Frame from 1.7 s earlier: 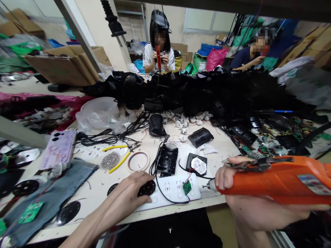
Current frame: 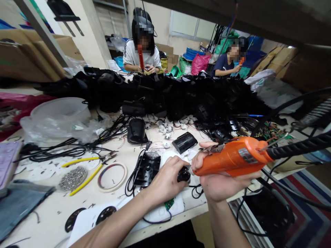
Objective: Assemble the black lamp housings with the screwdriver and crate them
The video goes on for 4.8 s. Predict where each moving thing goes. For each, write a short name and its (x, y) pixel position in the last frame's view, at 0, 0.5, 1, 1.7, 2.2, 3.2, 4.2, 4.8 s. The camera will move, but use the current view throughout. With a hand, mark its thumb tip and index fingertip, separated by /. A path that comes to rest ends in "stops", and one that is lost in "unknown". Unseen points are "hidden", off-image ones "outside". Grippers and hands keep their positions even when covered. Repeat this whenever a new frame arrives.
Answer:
left hand: (185, 182)/(190, 171) (184, 181)/(189, 172) (185, 182)/(188, 171) (184, 185)/(183, 171) (185, 185)/(182, 173) stops
right hand: (259, 166)/(204, 147) (254, 165)/(201, 147) (239, 159)/(197, 146) (234, 155)/(190, 150) (232, 163)/(189, 152) (235, 160)/(189, 151) stops

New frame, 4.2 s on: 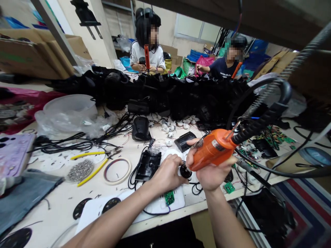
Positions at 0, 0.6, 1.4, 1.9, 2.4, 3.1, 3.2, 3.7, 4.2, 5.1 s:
orange electric screwdriver: hidden hidden hidden hidden (213, 136) (220, 128) stops
black perforated disc: (186, 171) (186, 171) (186, 171) (185, 171) (185, 169) (184, 166) (182, 166) (187, 160) (133, 175) (137, 177)
black lamp housing: (148, 165) (148, 165) (148, 165) (148, 165) (148, 165) (145, 167) (142, 166) (126, 181) (114, 204) (118, 204)
silver motor and LED module: hidden hidden hidden hidden (185, 172) (182, 169) (181, 169) (182, 167) (131, 183) (135, 185)
green circuit board with wires: (169, 198) (169, 198) (169, 198) (169, 198) (169, 198) (169, 198) (169, 198) (159, 198) (146, 198) (152, 198)
left hand: (186, 181)/(183, 169) (187, 182)/(182, 170) (189, 183)/(185, 171) (189, 182)/(184, 170) (176, 170)/(172, 156) (142, 159)/(135, 165) (140, 158)/(133, 163) (131, 166)/(143, 167) (123, 176)/(137, 175) (127, 174)/(145, 175)
right hand: (235, 155)/(190, 144) (235, 155)/(192, 146) (241, 165)/(195, 152) (234, 158)/(192, 148) (223, 143)/(213, 134) (190, 176)/(186, 174) (189, 175)/(185, 173) (191, 170)/(193, 170) (143, 178)/(151, 176) (148, 180)/(152, 181)

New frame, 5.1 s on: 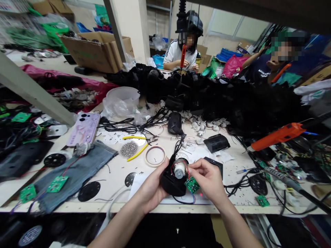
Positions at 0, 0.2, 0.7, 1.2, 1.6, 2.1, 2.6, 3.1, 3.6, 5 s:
black perforated disc: (181, 164) (181, 164) (181, 166) (182, 168) (182, 167) (182, 165) (184, 165) (185, 166) (187, 168) (186, 161)
black lamp housing: (173, 180) (174, 181) (175, 184) (180, 187) (182, 185) (182, 182) (186, 181) (191, 184) (193, 181) (196, 171)
silver motor and LED module: (179, 170) (180, 169) (179, 173) (180, 176) (180, 175) (180, 173) (182, 173) (183, 175) (185, 176) (185, 167)
green circuit board with wires: (192, 185) (192, 184) (192, 187) (194, 190) (194, 189) (194, 184) (197, 184) (198, 187) (198, 192) (200, 178)
left hand: (169, 159)/(182, 164) (170, 159)/(182, 164) (172, 160)/(184, 165) (174, 160)/(181, 164) (173, 161)/(180, 164) (171, 158)/(182, 165) (175, 159)/(184, 165) (177, 160)/(185, 165) (177, 159)/(184, 163) (184, 152)/(183, 158)
right hand: (187, 168)/(189, 171) (187, 168)/(189, 171) (187, 171)/(189, 173) (187, 175)/(191, 178) (187, 175)/(189, 177) (189, 171)/(186, 169) (190, 171)/(190, 172) (193, 172)/(192, 178) (195, 176)/(189, 179) (196, 178)/(200, 163)

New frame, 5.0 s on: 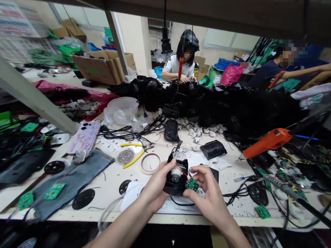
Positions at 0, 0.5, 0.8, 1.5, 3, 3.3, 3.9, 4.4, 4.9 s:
black lamp housing: (176, 176) (175, 178) (178, 182) (181, 182) (175, 179) (170, 179) (168, 179) (136, 160) (127, 170)
silver motor and LED module: (176, 174) (175, 175) (177, 176) (181, 175) (177, 177) (170, 177) (168, 177) (137, 158) (129, 166)
green circuit board with wires: (192, 185) (191, 185) (192, 187) (197, 188) (188, 194) (184, 198) (181, 200) (158, 173) (151, 181)
black power cord with plug: (177, 148) (177, 148) (177, 148) (177, 148) (177, 148) (177, 148) (177, 148) (177, 148) (167, 160)
left hand: (176, 159)/(176, 165) (174, 162)/(175, 167) (178, 162)/(177, 168) (180, 161)/(183, 169) (174, 171)/(172, 160) (171, 177)/(167, 161) (168, 176)/(165, 161) (135, 155)/(135, 146) (127, 164)/(123, 164)
right hand: (188, 186)/(192, 170) (193, 177)/(190, 173) (189, 171)/(187, 173) (192, 170)/(191, 173) (189, 180)/(182, 182) (186, 183)/(177, 184) (182, 183)/(173, 182) (187, 162)/(182, 164) (181, 151)/(178, 149)

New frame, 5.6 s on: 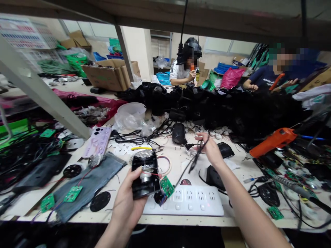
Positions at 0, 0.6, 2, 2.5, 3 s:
black lamp housing: (145, 174) (194, 205) outside (233, 246) hidden
silver motor and LED module: (147, 172) (197, 202) outside hidden hidden
green circuit board with wires: (167, 187) outside outside outside hidden
black power cord with plug: (197, 155) (281, 232) outside outside (268, 240)
left hand: (143, 168)/(142, 166) (195, 194)/(193, 187) (221, 242)/outside (235, 228)/(237, 235) unknown
right hand: (204, 136)/(196, 135) (276, 199)/(229, 191) (247, 202)/(242, 185) (219, 194)/(215, 193) (219, 194)/(218, 200)

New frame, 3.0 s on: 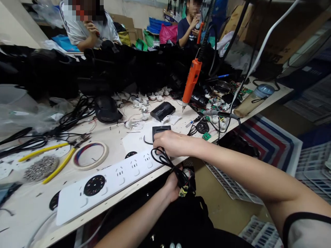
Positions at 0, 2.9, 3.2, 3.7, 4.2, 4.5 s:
black lamp housing: hidden (191, 194) (183, 198) (139, 211) (102, 163) (99, 143)
silver motor and LED module: hidden (192, 183) (184, 187) (139, 199) (101, 162) (98, 142)
green circuit board with wires: hidden (185, 201) (179, 228) (162, 239) (125, 182) (122, 161)
black power cord with plug: (167, 161) hidden (167, 167) (166, 163) (161, 161) (131, 196)

